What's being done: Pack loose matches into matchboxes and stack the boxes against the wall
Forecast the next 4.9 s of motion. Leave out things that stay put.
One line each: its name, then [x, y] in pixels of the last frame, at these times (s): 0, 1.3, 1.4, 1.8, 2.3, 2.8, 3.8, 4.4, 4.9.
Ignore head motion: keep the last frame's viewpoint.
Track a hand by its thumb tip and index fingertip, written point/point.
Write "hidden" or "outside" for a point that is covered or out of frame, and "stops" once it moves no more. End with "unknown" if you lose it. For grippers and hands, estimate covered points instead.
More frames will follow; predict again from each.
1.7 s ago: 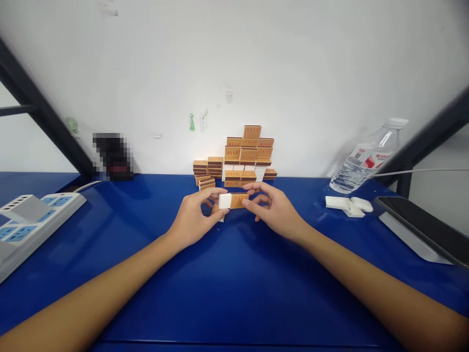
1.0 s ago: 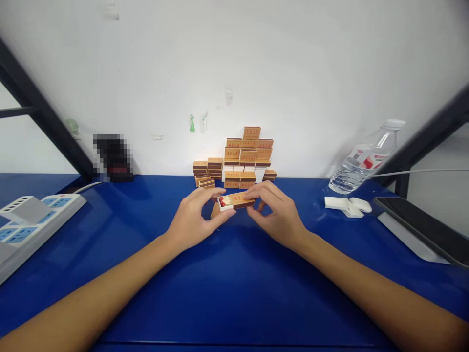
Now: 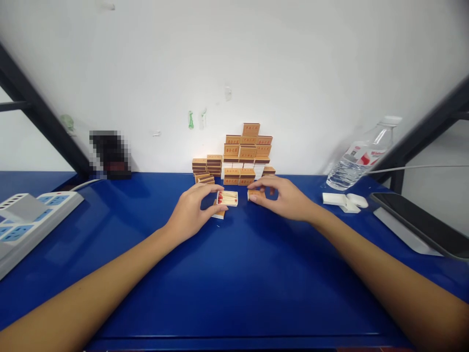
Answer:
white matchbox tray: [227, 198] [233, 193] [234, 194] [238, 192] [240, 189] [237, 188] [242, 185] stops
bunch of red-tipped matches: [227, 198] [237, 194] [238, 194] [238, 192] [233, 195] stops
left hand: [226, 207]/[225, 190] [234, 192]/[233, 181] [235, 193]/[235, 182] [226, 196]/[227, 187] [230, 210]/[223, 204] [233, 207]/[225, 199] [238, 208]/[234, 197] [240, 208]/[235, 196] [235, 202]/[228, 195]
right hand: [251, 198]/[249, 191] [240, 201]/[236, 197] [240, 196]/[237, 202] [240, 187]/[244, 201] [239, 187]/[247, 196] [236, 189]/[243, 191] [242, 187]/[250, 189] stops

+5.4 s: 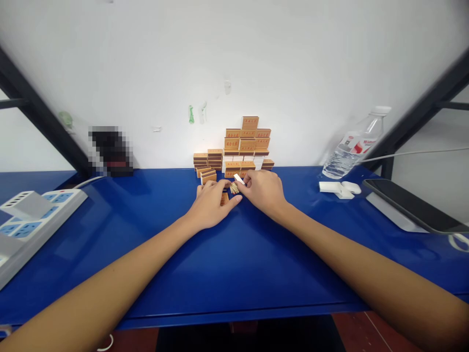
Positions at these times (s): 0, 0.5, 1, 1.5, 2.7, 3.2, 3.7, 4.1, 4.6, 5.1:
white matchbox tray: [240, 180] [266, 161] [266, 169] [240, 171] [236, 175] [309, 165] [316, 172] [322, 177] stops
single matchstick: hidden hidden [221, 190] [221, 190] [221, 190] [223, 185] [226, 179] [239, 179] hidden hidden
left hand: [241, 197]/[234, 186] [227, 191]/[224, 190] [215, 191]/[213, 194] [212, 191]/[211, 194] [215, 190]/[215, 190] [216, 190]/[216, 191] [217, 177]/[218, 180] [232, 174]/[231, 176] [227, 176]/[235, 177] [234, 192]/[225, 191]
right hand: [239, 181]/[247, 185] [267, 161]/[274, 168] [269, 165]/[276, 172] [240, 177]/[249, 178] [237, 177]/[244, 181] [314, 160]/[322, 171] unknown

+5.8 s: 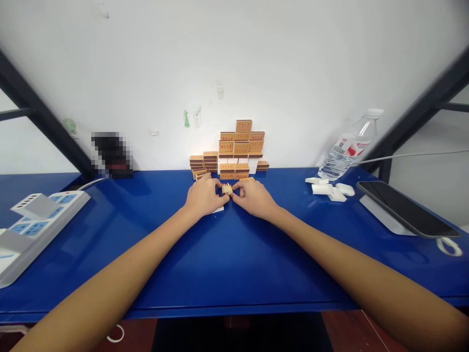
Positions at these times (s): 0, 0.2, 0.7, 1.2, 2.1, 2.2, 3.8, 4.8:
orange matchbox sleeve: [247, 182] [247, 182] [247, 182] [247, 182] hidden hidden [238, 182] [241, 175]
right hand: [233, 195]/[232, 194] [232, 193]/[231, 193] [231, 193]/[231, 192] [230, 193]/[231, 192] [231, 194]/[230, 192] [230, 195]/[230, 192] [243, 184]/[247, 189] [275, 162]/[274, 163]

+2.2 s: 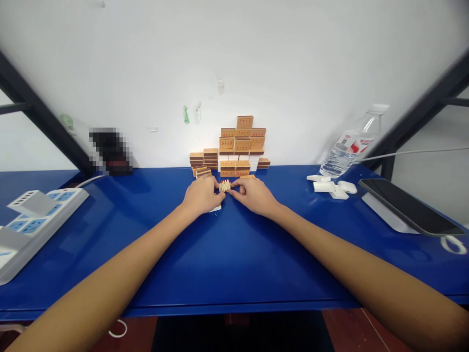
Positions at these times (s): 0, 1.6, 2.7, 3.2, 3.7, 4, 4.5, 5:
orange matchbox sleeve: [216, 203] [216, 203] [216, 203] [211, 201] [228, 188] [239, 181] [232, 184] [232, 184]
right hand: [231, 192]/[230, 190] [243, 181]/[247, 186] [276, 159]/[275, 161] [202, 206]/[218, 199] [233, 188]/[238, 187] [235, 181]/[239, 186] [234, 188]/[238, 187] [236, 186]/[241, 184]

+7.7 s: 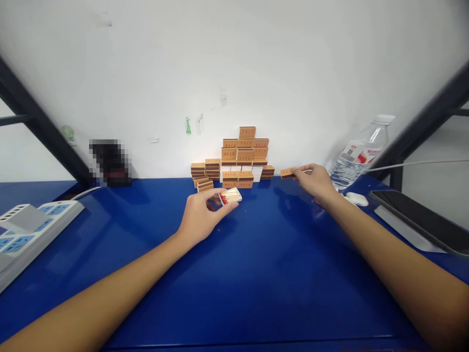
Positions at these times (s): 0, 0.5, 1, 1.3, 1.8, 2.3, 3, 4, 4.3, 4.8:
orange matchbox sleeve: [288, 172] [279, 176] stops
white matchbox tray: [230, 197] [232, 199] [231, 198] [237, 207] [247, 193] [240, 190] [241, 186] [306, 187] stops
bunch of red-tipped matches: [230, 196] [231, 198] [231, 197] [237, 207] [248, 193] [240, 197] [240, 197] [240, 197] [240, 197] hidden
orange matchbox sleeve: [205, 186] [205, 186] [205, 186] [205, 186] [205, 186] [205, 186] [205, 186] [206, 187] [207, 185] [237, 202]
left hand: [237, 204]/[231, 194] [237, 206]/[234, 197] [236, 206]/[231, 193] [241, 218]/[241, 197] [216, 202]/[214, 200] [227, 209]/[225, 200] [228, 209]/[226, 200] [201, 189]/[203, 185] [204, 185]/[206, 177] [236, 197]/[234, 196]
right hand: [292, 170]/[294, 172] [287, 177]/[283, 175] [288, 178]/[285, 172] [248, 194]/[251, 207] [250, 190]/[254, 200] [240, 194]/[248, 198] [243, 192]/[250, 195] [304, 181]/[316, 185] [304, 186]/[309, 185] [237, 202]/[240, 197]

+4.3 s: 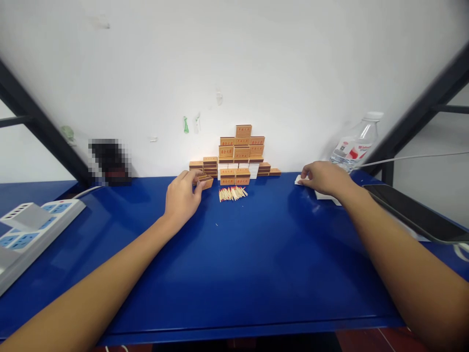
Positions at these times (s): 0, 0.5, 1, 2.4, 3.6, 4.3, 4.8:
orange matchbox sleeve: [204, 182] [233, 197] [237, 200] [236, 194] [277, 168] [272, 167] [272, 167]
white matchbox tray with matches: hidden hidden hidden [224, 197] [229, 195] [227, 191] [253, 184]
left hand: [202, 182]/[203, 174] [233, 193]/[231, 192] [236, 197]/[230, 184] [233, 206]/[232, 188] [228, 203]/[226, 189] [230, 199]/[222, 185] [224, 200]/[222, 196]
right hand: [299, 182]/[303, 180] [233, 197]/[237, 193] [237, 195]/[238, 192] [240, 193]/[245, 200] [280, 165]/[283, 168] [229, 194]/[231, 202] [255, 181]/[260, 189]

